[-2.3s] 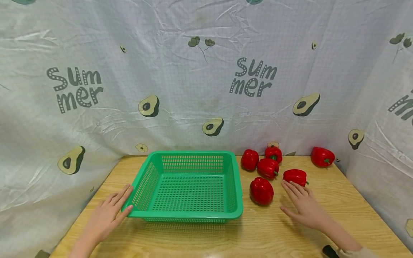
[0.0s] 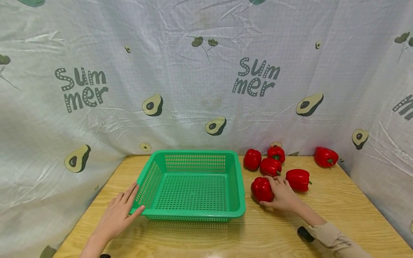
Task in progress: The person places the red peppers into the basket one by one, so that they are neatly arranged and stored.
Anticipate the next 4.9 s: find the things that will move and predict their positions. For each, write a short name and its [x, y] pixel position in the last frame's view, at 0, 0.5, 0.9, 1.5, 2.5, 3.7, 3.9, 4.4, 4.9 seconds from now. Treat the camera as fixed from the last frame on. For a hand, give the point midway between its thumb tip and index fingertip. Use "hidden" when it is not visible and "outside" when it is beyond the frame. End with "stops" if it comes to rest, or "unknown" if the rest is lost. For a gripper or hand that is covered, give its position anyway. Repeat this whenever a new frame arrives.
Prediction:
red bell pepper: [262, 189] [263, 191] [266, 188] [267, 182] [256, 167] [236, 157] [232, 156] [223, 158] [222, 164]
right hand: [259, 190] [261, 193] [264, 189] [266, 183] [255, 167] [228, 155] [224, 155] [214, 158] [214, 164]

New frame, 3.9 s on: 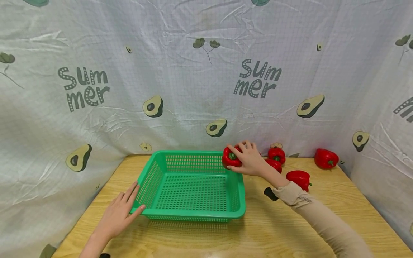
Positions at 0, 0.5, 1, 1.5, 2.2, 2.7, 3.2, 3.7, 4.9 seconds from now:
red bell pepper: [232, 158] [223, 159] [222, 165] [221, 168] [220, 174] stops
right hand: [225, 156] [215, 159] [214, 165] [213, 169] [213, 172] [218, 171] [235, 180] [262, 188] [295, 179]

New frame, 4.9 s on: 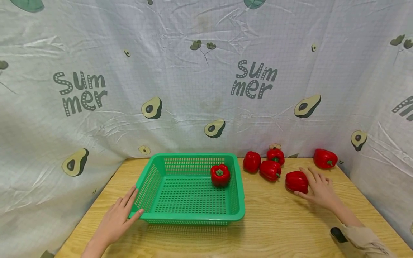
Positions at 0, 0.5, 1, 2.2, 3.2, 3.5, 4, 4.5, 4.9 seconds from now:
red bell pepper: [297, 182] [296, 181] [297, 183] [286, 184] [258, 176] [248, 174] [233, 170] [224, 178] [222, 182]
right hand: [294, 180] [295, 181] [297, 183] [283, 183] [252, 176] [242, 173] [226, 169] [217, 176] [214, 181]

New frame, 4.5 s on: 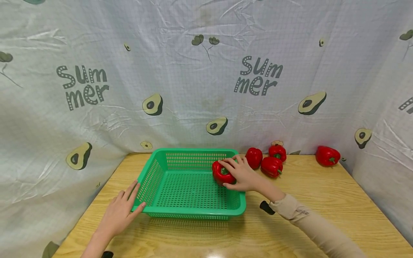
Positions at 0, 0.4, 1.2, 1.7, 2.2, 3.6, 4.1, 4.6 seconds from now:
red bell pepper: [225, 174] [223, 178] [222, 187] stops
right hand: [218, 172] [215, 177] [216, 185] [216, 187] [214, 185] [260, 179] [273, 171] [271, 165]

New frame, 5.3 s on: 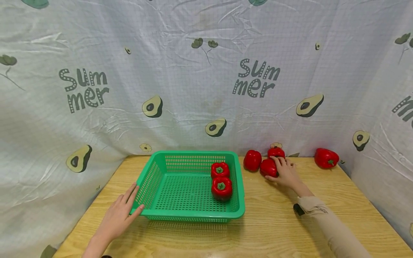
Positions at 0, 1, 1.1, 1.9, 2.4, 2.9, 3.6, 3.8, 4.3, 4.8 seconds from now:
red bell pepper: [270, 168] [271, 171] [272, 172] [270, 179] [264, 181] [250, 176] [223, 167] [216, 165] [201, 160] [202, 167]
right hand: [265, 167] [266, 171] [266, 173] [266, 178] [258, 180] [243, 175] [215, 166] [207, 162] [194, 157] [194, 165]

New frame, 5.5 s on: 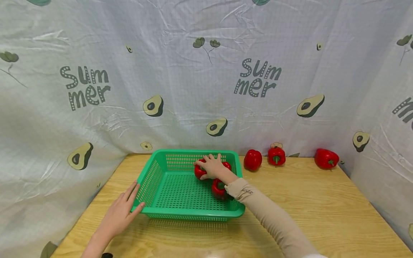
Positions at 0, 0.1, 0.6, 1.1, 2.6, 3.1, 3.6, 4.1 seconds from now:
right hand: [194, 171] [194, 172] [195, 170] [203, 166] [249, 154] [249, 153] [250, 157] [251, 160]

